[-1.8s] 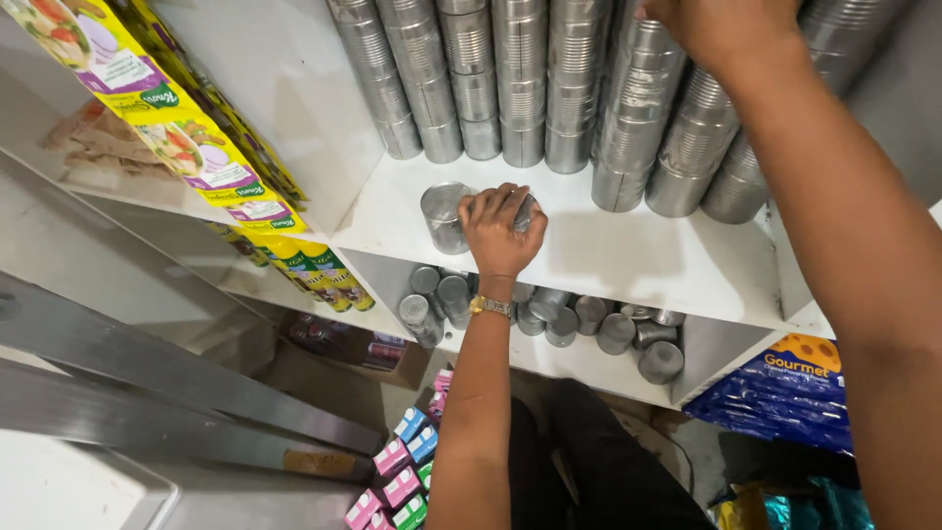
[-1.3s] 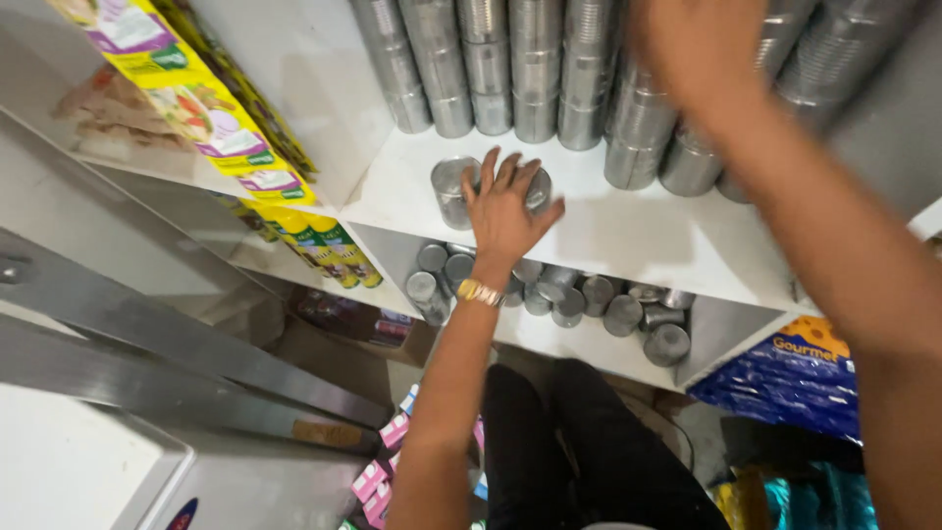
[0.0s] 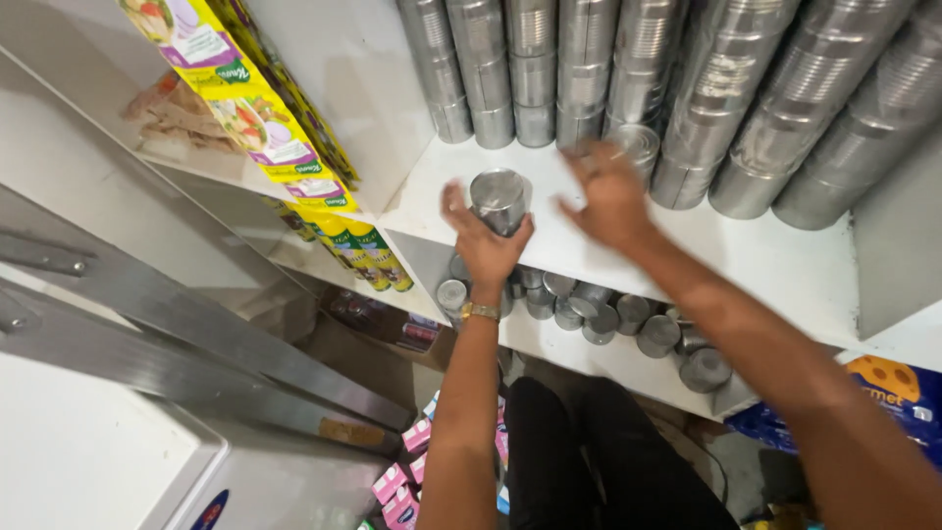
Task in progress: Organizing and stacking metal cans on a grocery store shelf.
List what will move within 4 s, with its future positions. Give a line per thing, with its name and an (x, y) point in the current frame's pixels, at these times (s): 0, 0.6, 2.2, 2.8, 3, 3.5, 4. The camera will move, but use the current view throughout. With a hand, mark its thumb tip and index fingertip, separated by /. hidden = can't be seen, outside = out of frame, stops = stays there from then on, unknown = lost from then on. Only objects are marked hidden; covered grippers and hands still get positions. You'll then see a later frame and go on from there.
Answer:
silver metal can: (499, 200) (521, 174) hidden hidden hidden hidden (609, 156)
silver metal can: (704, 368) (704, 368) (704, 368) (691, 371) (686, 371) (666, 339) (658, 242)
left hand: (526, 216)/(470, 175) (534, 222)/(459, 173) (609, 264)/(600, 247) (601, 268)/(598, 245) (605, 264)/(602, 241) (603, 261)/(599, 241) (602, 256)/(598, 236)
right hand: (561, 200)/(565, 154) (516, 205)/(518, 143) (628, 280)/(621, 274) (686, 385)/(694, 348) (681, 398)/(676, 354) (704, 329)/(648, 300) (700, 230)/(669, 208)

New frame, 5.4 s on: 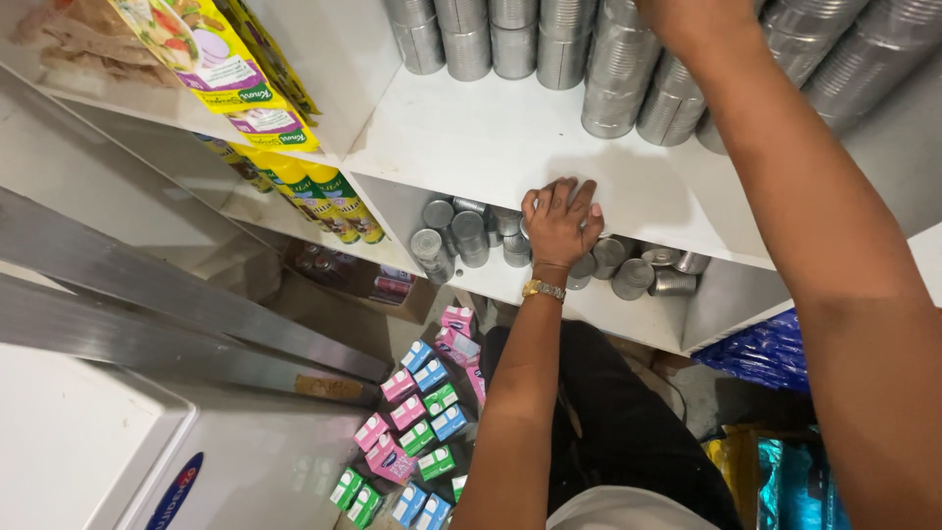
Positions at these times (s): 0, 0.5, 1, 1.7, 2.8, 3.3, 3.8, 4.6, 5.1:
silver metal can: hidden hidden hidden hidden (520, 267) (564, 187) (687, 188) stops
silver metal can: hidden hidden hidden (577, 262) (576, 294) (649, 288) (651, 211) outside hidden
left hand: (595, 202)/(590, 182) (593, 203)/(587, 183) (589, 205)/(586, 184) (555, 266)/(526, 244) (512, 291)/(500, 290) (549, 215)/(492, 202) (635, 274)/(624, 176) outside (608, 82)/outside

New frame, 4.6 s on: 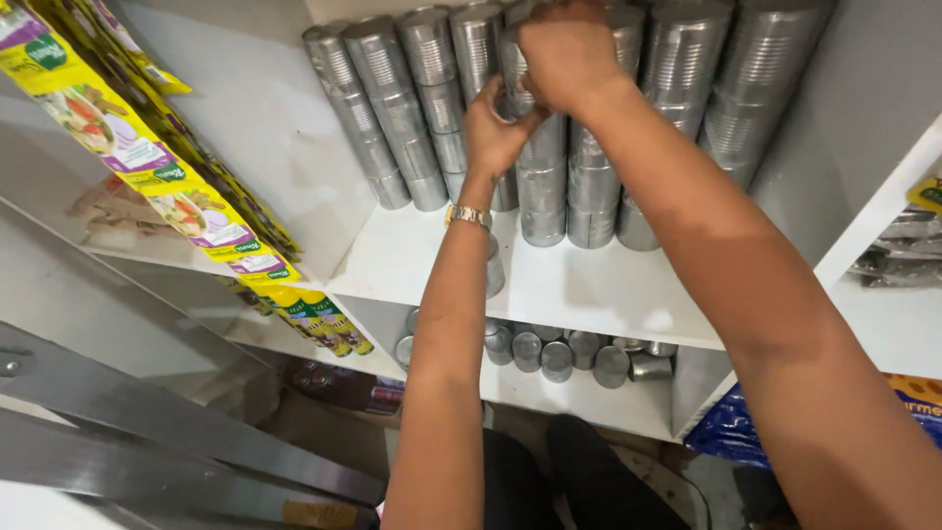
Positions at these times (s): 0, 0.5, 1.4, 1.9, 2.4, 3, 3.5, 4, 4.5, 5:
silver metal can: (493, 269) (493, 269) (469, 221) (469, 219) (481, 198) stops
silver metal can: hidden hidden hidden hidden (423, 319) (437, 311) (438, 322) (390, 351) (409, 261) (462, 154)
left hand: (548, 108)/(509, 77) (504, 191)/(458, 136) (503, 225)/(469, 192) (486, 235)/(457, 202) (443, 349)/(426, 337) (451, 328)/(429, 313) (452, 330)/(427, 319) (414, 351)/(374, 350) (437, 270)/(394, 241) (480, 184)/(449, 146)
right hand: (532, 83)/(543, 52) (516, 118)/(504, 96) (494, 212)/(484, 197) (487, 217)/(479, 203) (424, 340)/(413, 316) (445, 330)/(430, 293) (438, 336)/(428, 316) (419, 370)/(403, 358) (416, 289)/(389, 261) (462, 173)/(446, 148)

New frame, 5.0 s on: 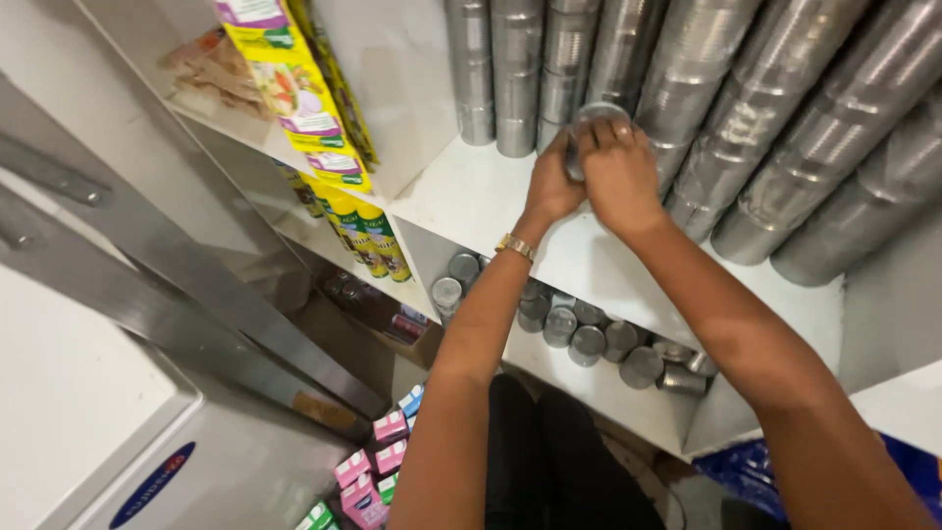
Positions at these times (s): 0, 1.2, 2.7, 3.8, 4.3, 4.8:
silver metal can: (447, 294) (447, 294) (461, 319) (608, 90) (589, 102) (595, 123)
left hand: (599, 172)/(579, 123) (541, 227)/(532, 201) (468, 326)/(440, 311) (613, 139)/(581, 86) (617, 116)/(577, 77) (612, 140)/(577, 96)

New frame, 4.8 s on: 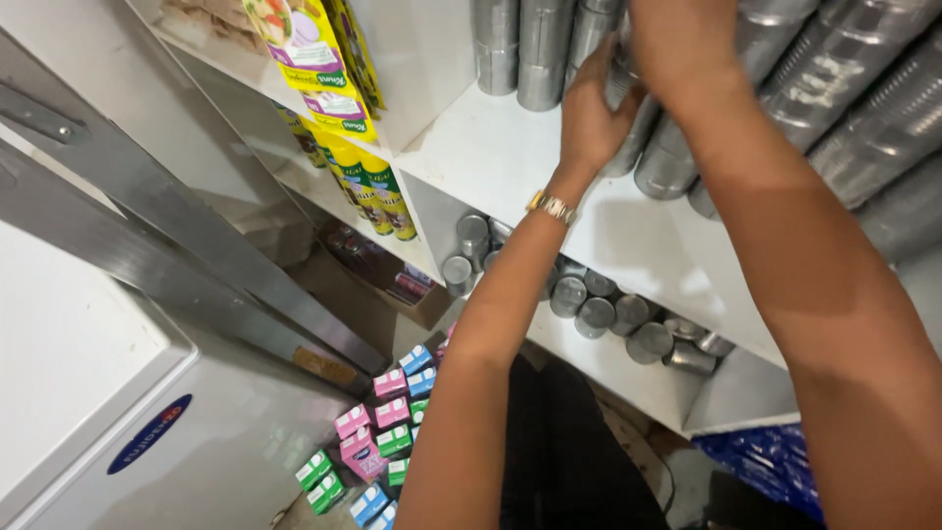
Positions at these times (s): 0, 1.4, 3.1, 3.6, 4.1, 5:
silver metal can: (626, 66) hidden hidden (672, 23) hidden hidden
silver metal can: (458, 274) (479, 266) outside outside outside hidden
silver metal can: (649, 343) (649, 343) (649, 343) (649, 343) (649, 343) (627, 352)
left hand: (644, 89)/(607, 32) (485, 303)/(462, 279) outside outside outside (619, 365)/(620, 328)

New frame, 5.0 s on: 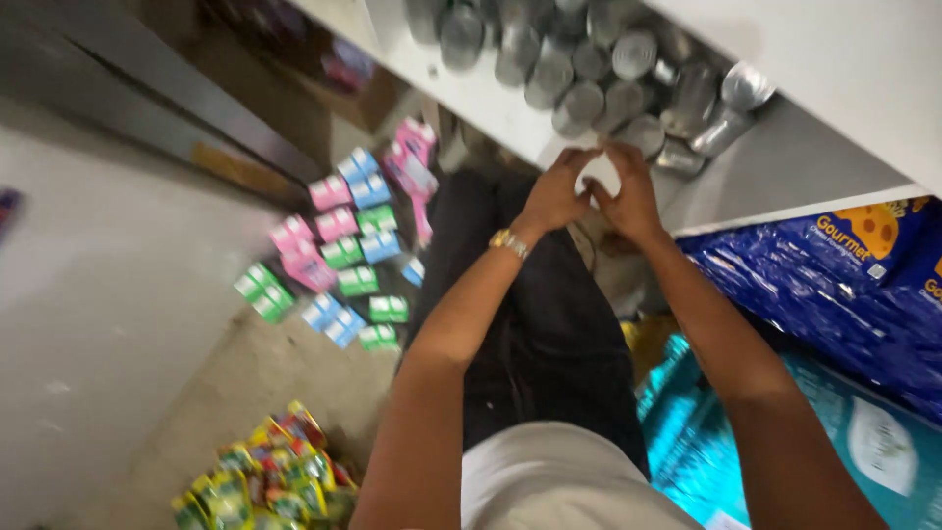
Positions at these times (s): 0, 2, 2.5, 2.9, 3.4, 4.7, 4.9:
silver metal can: hidden (596, 203) (585, 220) (596, 224) (592, 189) outside outside
right hand: (589, 180)/(600, 141) (582, 229)/(593, 184) (588, 238)/(593, 202) (586, 246)/(611, 206) (557, 231)/(619, 161) outside outside

